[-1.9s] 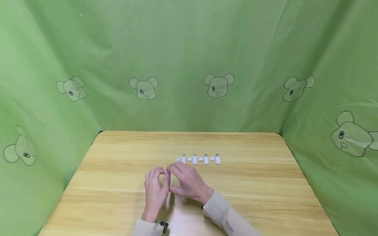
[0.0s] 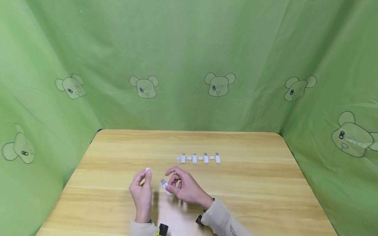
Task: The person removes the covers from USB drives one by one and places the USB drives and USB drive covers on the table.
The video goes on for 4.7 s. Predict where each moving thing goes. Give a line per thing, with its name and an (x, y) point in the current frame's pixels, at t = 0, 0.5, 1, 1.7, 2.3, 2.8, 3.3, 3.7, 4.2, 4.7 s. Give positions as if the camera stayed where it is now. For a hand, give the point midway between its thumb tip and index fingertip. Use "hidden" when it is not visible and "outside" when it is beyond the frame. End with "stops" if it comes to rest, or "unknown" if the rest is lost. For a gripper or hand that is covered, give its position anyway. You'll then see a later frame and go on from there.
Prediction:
white rounded USB drive: (167, 187) (168, 180) (174, 159) (174, 152) (172, 156) stops
white rounded USB cover: (148, 170) (152, 171) (153, 173) (155, 175) (157, 175) (157, 176) (158, 176) stops
left hand: (162, 170) (163, 171) (164, 174) (167, 176) (168, 177) (168, 178) stops
right hand: (175, 181) (178, 178) (185, 160) (184, 152) (181, 156) (182, 160) (183, 159) (182, 159) stops

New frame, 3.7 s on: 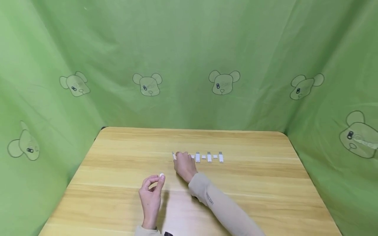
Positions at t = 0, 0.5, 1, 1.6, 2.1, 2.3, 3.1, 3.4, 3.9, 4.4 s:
right hand: (185, 158) (184, 161) (185, 160) (179, 164) (180, 164) (178, 166) (178, 163) (178, 164) (180, 164) (182, 164)

